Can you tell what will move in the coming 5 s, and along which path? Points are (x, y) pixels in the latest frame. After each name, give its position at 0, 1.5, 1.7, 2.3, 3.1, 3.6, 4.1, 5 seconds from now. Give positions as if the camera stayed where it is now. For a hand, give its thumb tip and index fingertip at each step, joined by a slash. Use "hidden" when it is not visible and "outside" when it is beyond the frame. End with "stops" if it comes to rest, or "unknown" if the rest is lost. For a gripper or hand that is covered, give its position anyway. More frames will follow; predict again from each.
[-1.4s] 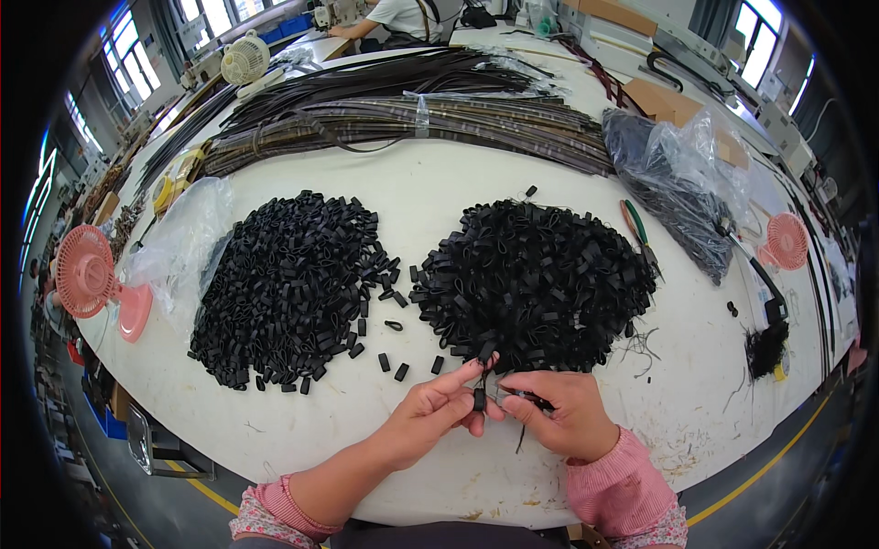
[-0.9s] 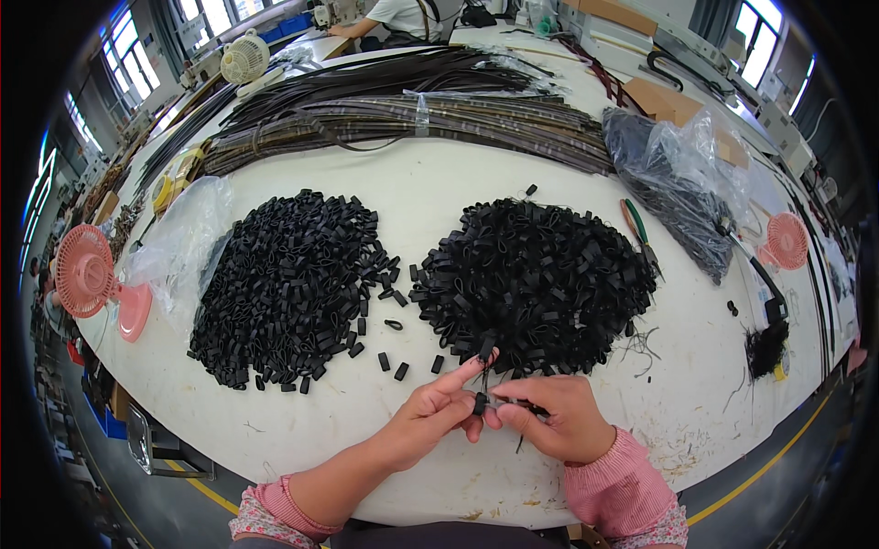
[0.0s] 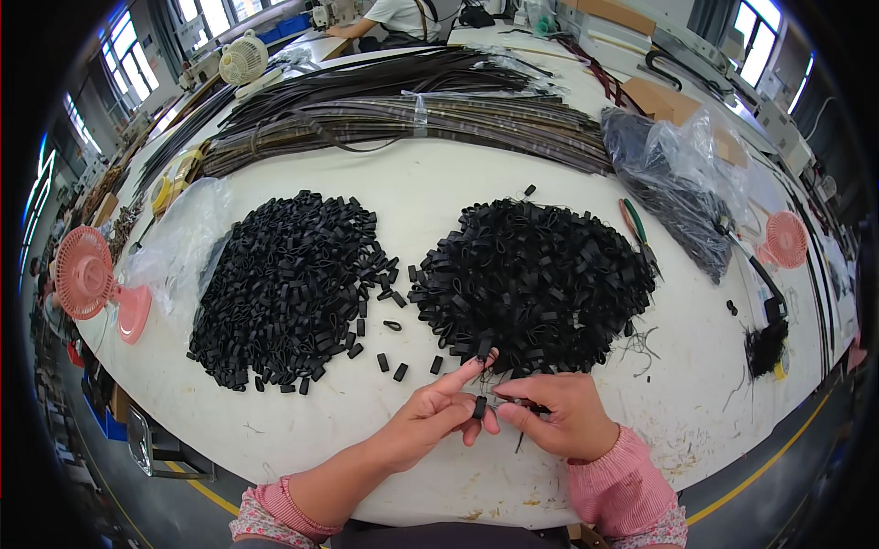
metal thread snips: (516, 402) (467, 397) (461, 401) (487, 373) (502, 397) (504, 393) (499, 396) (496, 396)
small black strap loop: (479, 408) hidden hidden hidden (389, 350) stops
left hand: (471, 406)/(489, 352) (454, 390)/(463, 369) (449, 380)/(459, 373) (451, 391)/(461, 362) (474, 403)/(480, 353) (475, 401)/(478, 351) (479, 406)/(483, 356) (480, 411)/(485, 360)
right hand: (507, 410)/(505, 392) (480, 401)/(489, 385) (468, 408)/(481, 392) (484, 391)/(492, 357) (505, 405)/(504, 388) stops

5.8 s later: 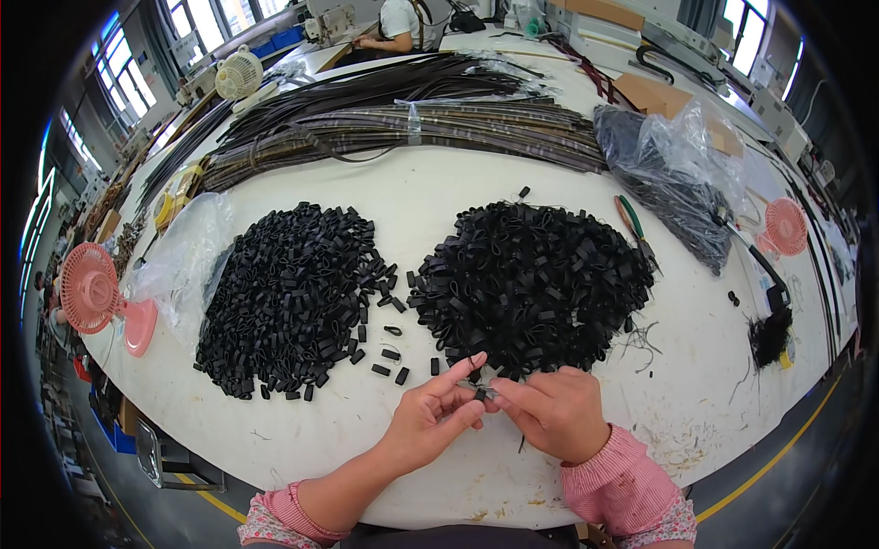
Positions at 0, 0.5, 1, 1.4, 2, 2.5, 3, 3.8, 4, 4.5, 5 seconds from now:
metal thread snips: (497, 394) (509, 397) (512, 395) (508, 392) (512, 411) (514, 388) (498, 397) (500, 394) (524, 392) (512, 399) (527, 387)
left hand: (484, 407)/(482, 355) (477, 397)/(492, 360) (477, 405)/(494, 360) (410, 358)/(409, 333) (491, 412)/(500, 390) (486, 405)/(491, 364) (489, 413)/(490, 358) (487, 412)/(488, 356) (479, 408)/(491, 357) (475, 406)/(497, 364) (481, 410)/(493, 358)
right hand: (507, 400)/(506, 384) (505, 405)/(503, 385) (509, 397)/(505, 384) (501, 402)/(508, 375) (502, 419)/(508, 395) (506, 401)/(514, 373) (505, 408)/(502, 389) (507, 400)/(507, 384) (512, 395)/(512, 377) (501, 403)/(494, 395) (512, 389)/(508, 371)

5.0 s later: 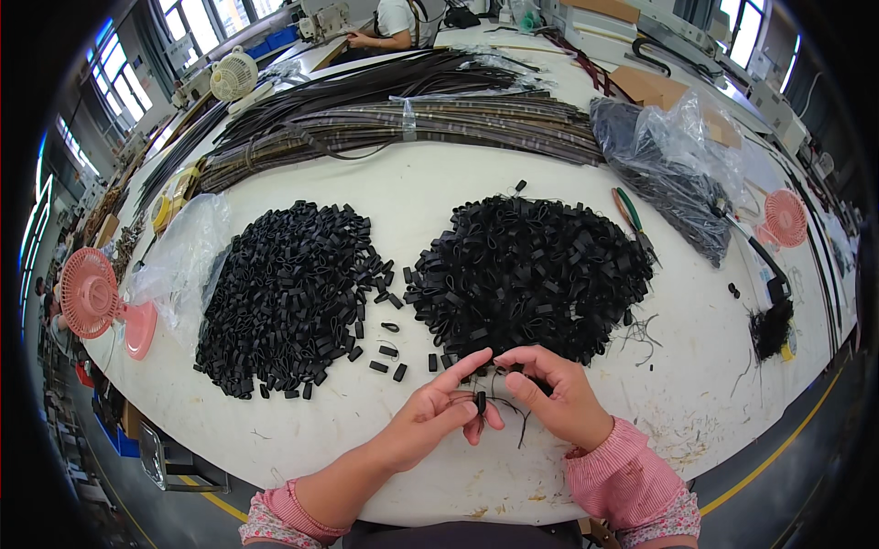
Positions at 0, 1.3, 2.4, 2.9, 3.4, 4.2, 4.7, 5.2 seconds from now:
metal thread snips: (523, 382) (516, 397) (536, 374) (513, 399) (537, 371) (496, 394) (488, 397) (514, 389)
small black strap loop: hidden hidden (471, 389) (483, 396) (490, 425) (477, 393) (478, 400) (471, 396)
left hand: (477, 405)/(489, 353) (487, 418)/(491, 381) (478, 404)/(483, 371) (478, 411)/(487, 382) (491, 423)/(503, 397) (482, 406)/(489, 354) (484, 410)/(490, 356) (470, 399)/(482, 346)
right hand: (508, 383)/(504, 366) (502, 398)/(497, 399) (520, 369)/(512, 360) (493, 412)/(490, 391) (529, 371)/(530, 356) (505, 405)/(503, 387) (504, 404)/(499, 392) (508, 392)/(508, 374)

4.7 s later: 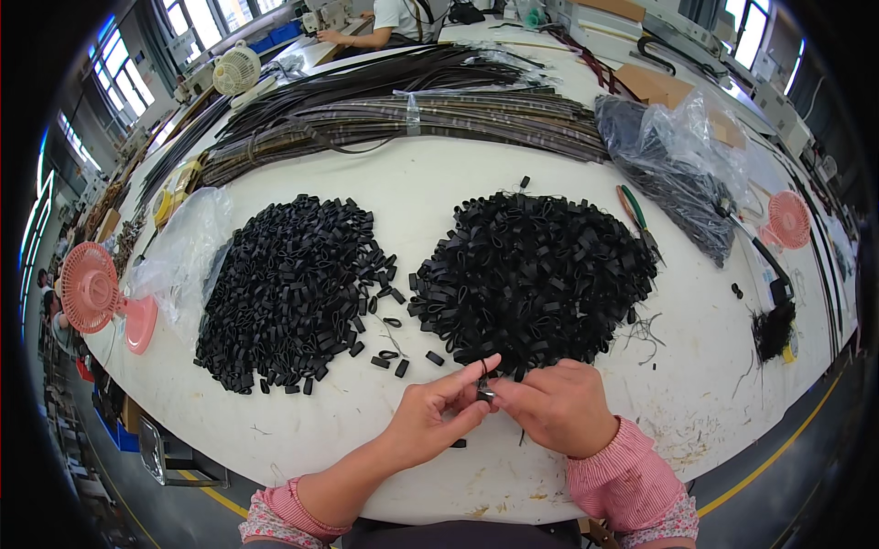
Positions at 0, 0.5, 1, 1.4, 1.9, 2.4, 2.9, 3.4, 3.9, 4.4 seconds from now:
metal thread snips: (494, 394) (521, 386) (505, 396) (526, 375) (510, 400) (553, 365) (511, 403) (517, 384) (497, 393) (526, 385)
small black strap loop: (483, 397) (477, 392) (481, 397) (485, 400) (468, 415) hidden hidden hidden hidden hidden
left hand: (490, 407)/(497, 353) (476, 396)/(489, 343) (476, 401)/(496, 349) (480, 402)/(493, 344) (500, 426)/(491, 345) (419, 359)/(431, 333) (485, 398)/(493, 381) (487, 395)/(494, 354) (490, 405)/(498, 360) (482, 396)/(495, 348)
right hand: (510, 402)/(505, 389) (515, 390)/(514, 372) (503, 402)/(500, 386) (512, 388)/(512, 368) (492, 412)/(488, 392) (547, 362)/(550, 341) (510, 411)/(515, 386) (510, 394)/(519, 367) (507, 402)/(511, 388) (517, 389)/(516, 374)

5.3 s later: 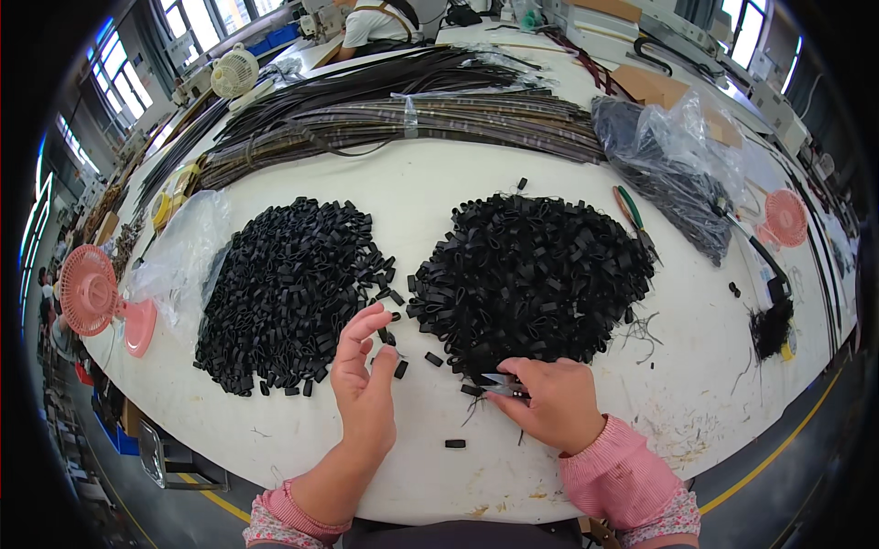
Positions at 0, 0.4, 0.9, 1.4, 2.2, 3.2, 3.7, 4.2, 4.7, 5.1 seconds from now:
metal thread snips: (505, 386) (517, 379) (511, 385) (509, 401) (494, 388) (507, 394) (506, 384) (524, 389) (525, 393) (531, 377)
small black strap loop: hidden hidden hidden hidden hidden hidden hidden (492, 384) (496, 401) (499, 419)
left hand: (396, 345)/(398, 318) (454, 378)/(466, 363) (457, 377)/(467, 363) (486, 403)/(499, 381) (479, 400)/(489, 363) (475, 398)/(498, 360) (390, 339)/(391, 304) (455, 377)/(466, 363) (486, 410)/(488, 397) (496, 435)/(512, 407)
right hand: (501, 395)/(509, 372) (517, 390)/(515, 367) (527, 394)/(526, 374) (494, 414)/(506, 389) (505, 399)/(506, 383) (501, 400)/(499, 385) (500, 392)/(506, 362) (515, 397)/(514, 381) (515, 400)/(514, 385) (517, 383)/(519, 363)

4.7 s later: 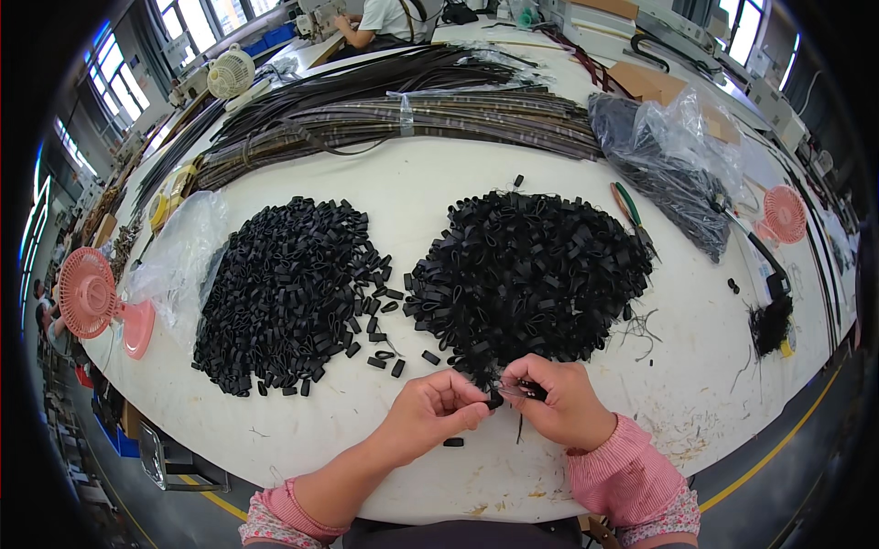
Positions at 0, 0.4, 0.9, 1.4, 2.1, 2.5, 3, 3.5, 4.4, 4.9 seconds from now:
metal thread snips: (522, 391) (528, 375) (494, 389) (492, 387) (515, 388) (504, 389) (503, 393) (481, 398) (513, 399) (538, 363)
small black strap loop: (493, 399) (496, 417) (472, 384) (474, 387) (469, 386) (474, 396) (476, 400) hidden hidden hidden
left hand: (483, 409)/(485, 395) (493, 433)/(509, 405) (477, 396)/(477, 347) (478, 400)/(481, 351) (465, 387)/(474, 340) (470, 394)/(486, 349) (471, 398)/(490, 351) (390, 353)/(383, 317) (471, 393)/(485, 378) (493, 418)/(505, 381)
right hand: (512, 398)/(511, 383) (514, 381)/(516, 361) (502, 398)/(500, 376) (498, 398)/(495, 377) (503, 392)/(502, 376) (497, 399)/(494, 381) (494, 401)/(491, 390) (487, 405)/(489, 382) (496, 409)/(499, 388) (517, 368)/(524, 345)

